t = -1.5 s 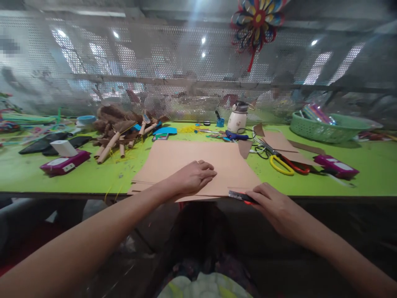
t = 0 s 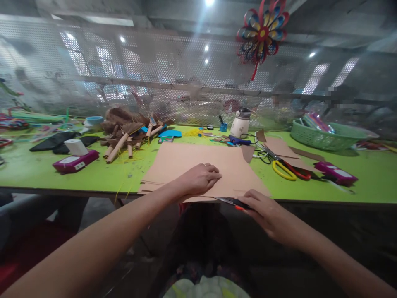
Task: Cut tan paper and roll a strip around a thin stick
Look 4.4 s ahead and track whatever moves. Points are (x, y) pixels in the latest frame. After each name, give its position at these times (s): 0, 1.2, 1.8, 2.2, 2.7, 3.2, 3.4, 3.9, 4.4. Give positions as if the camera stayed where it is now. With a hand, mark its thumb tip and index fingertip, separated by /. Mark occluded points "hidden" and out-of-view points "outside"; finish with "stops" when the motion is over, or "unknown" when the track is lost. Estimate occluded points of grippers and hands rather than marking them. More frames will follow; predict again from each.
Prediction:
red and black utility knife: (238, 204) (240, 206) (229, 208) (212, 222) (277, 204) (279, 211) (276, 213) (294, 204) (285, 201)
folded tan paper square: (217, 187) (217, 190) (216, 190) (216, 190) (222, 188) (217, 180) (221, 159) (212, 183) (208, 186)
left hand: (219, 180)/(223, 181) (215, 187)/(217, 188) (213, 186)/(217, 185) (213, 186)/(216, 186) (221, 210)/(215, 195) (220, 179)/(217, 185) (220, 160)/(210, 170) (205, 166)/(204, 168) (202, 169)/(202, 170)
right hand: (248, 211)/(236, 207) (248, 212)/(236, 207) (240, 217)/(227, 212) (230, 228)/(215, 222) (282, 208)/(274, 201) (283, 214)/(272, 204) (283, 219)/(272, 208) (328, 226)/(313, 202) (315, 219)/(298, 199)

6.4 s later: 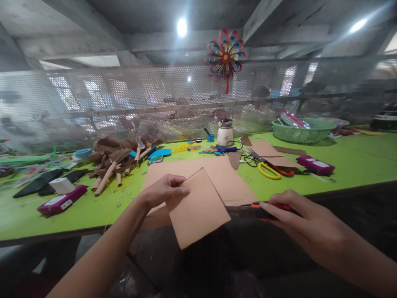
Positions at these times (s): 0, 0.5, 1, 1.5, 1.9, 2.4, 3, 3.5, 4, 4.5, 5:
red and black utility knife: (261, 210) (268, 204) (262, 205) (263, 206) (256, 209) (252, 205) (253, 205) (251, 207) (253, 207) (256, 209) (255, 213)
folded tan paper square: (197, 209) (197, 206) (196, 208) (198, 207) (201, 204) (204, 203) (207, 200) (209, 203) stops
left hand: (189, 193)/(192, 194) (189, 191)/(191, 192) (188, 192)/(191, 193) (189, 192)/(192, 193) (193, 191)/(194, 192) (198, 187)/(199, 189) (209, 184)/(210, 179) (215, 193)/(221, 193) stops
right hand: (280, 221)/(261, 210) (296, 217)/(279, 202) (290, 219)/(272, 202) (288, 219)/(271, 204) (282, 221)/(263, 207) (273, 207)/(254, 204) (262, 208)/(249, 203) (259, 211)/(246, 206) (264, 212)/(250, 206) (265, 216)/(253, 209) (265, 220)/(252, 212)

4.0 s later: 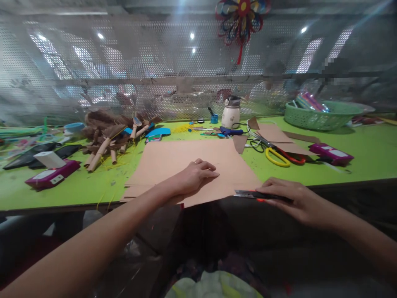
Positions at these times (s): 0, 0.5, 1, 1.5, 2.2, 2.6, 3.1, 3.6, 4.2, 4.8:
red and black utility knife: (257, 195) (260, 198) (259, 201) (250, 204) (231, 206) (228, 208) (218, 211) (213, 213) (235, 217) (226, 151)
left hand: (216, 179)/(221, 179) (216, 179)/(220, 179) (215, 178)/(220, 178) (215, 179)/(220, 178) (215, 179)/(220, 179) (215, 179)/(220, 179) (215, 180)/(220, 179) (215, 180)/(219, 179) (215, 178)/(219, 178) (209, 177)/(201, 173)
right hand: (269, 201)/(253, 194) (270, 205)/(256, 197) (269, 210)/(255, 200) (261, 211)/(247, 201) (241, 212)/(228, 205) (240, 216)/(226, 207) (230, 217)/(219, 212) (226, 219)/(217, 219) (254, 225)/(239, 215) (229, 152)/(227, 151)

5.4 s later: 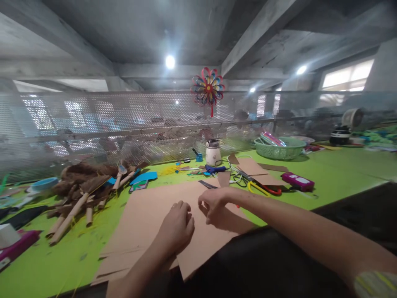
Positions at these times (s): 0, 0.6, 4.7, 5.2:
long tan paper strip: (265, 178) (265, 178) hidden (269, 159)

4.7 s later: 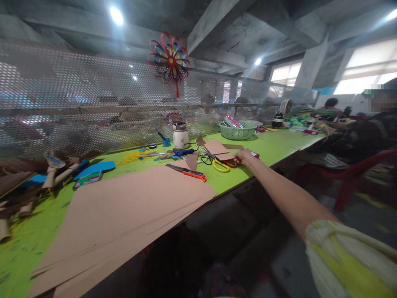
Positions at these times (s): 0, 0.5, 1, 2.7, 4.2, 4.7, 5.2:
long tan paper strip: hidden (228, 141) (216, 138) (84, 268) (167, 217) stops

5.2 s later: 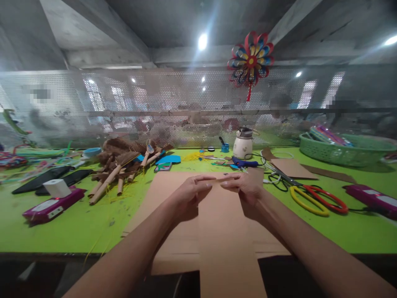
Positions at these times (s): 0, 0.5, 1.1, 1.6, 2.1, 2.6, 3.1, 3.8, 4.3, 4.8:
long tan paper strip: (227, 238) (225, 240) (225, 242) (224, 242) (220, 242) (225, 241) (226, 240) (224, 238) (232, 240) (235, 241)
left hand: (215, 186)/(218, 180) (214, 186)/(221, 178) (212, 186)/(218, 179) (210, 185)/(209, 179) (211, 185)/(209, 180) (210, 183)/(209, 179) (211, 182)/(209, 178) (205, 180)/(202, 175) (211, 184)/(209, 178) (209, 186)/(209, 178)
right hand: (223, 187)/(220, 181) (222, 185)/(219, 181) (222, 184)/(220, 180) (222, 184)/(218, 178) (223, 183)/(220, 179) (224, 181)/(218, 174) (225, 180)/(219, 173) (234, 171)/(231, 167) (220, 181)/(218, 177) (224, 179)/(222, 175)

